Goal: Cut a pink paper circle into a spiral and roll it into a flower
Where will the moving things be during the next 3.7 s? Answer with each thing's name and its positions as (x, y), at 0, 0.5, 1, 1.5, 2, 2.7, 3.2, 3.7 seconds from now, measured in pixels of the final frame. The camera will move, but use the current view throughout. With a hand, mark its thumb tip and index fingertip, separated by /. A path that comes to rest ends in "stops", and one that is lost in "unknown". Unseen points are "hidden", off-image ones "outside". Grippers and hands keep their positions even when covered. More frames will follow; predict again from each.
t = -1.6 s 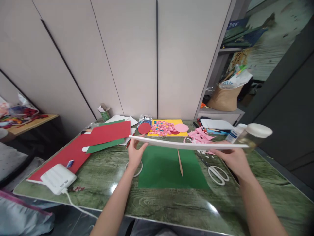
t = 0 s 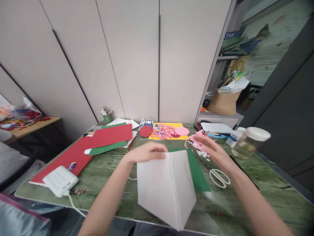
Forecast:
white foam board: (170, 186) (180, 186) (185, 198) (183, 193) (190, 151) (174, 134) (177, 126) (172, 124)
left hand: (166, 156)/(168, 157) (176, 158)/(178, 159) (178, 163)/(176, 162) (176, 155)/(171, 154) (174, 155)/(174, 131) (170, 133)/(172, 124) (169, 132)/(171, 124) (162, 137)/(164, 126)
right hand: (200, 147)/(194, 138) (182, 161)/(186, 162) (182, 166)/(190, 164) (180, 158)/(182, 158) (193, 125)/(190, 128) (174, 137)/(176, 119) (180, 139)/(174, 125) (173, 143)/(169, 128)

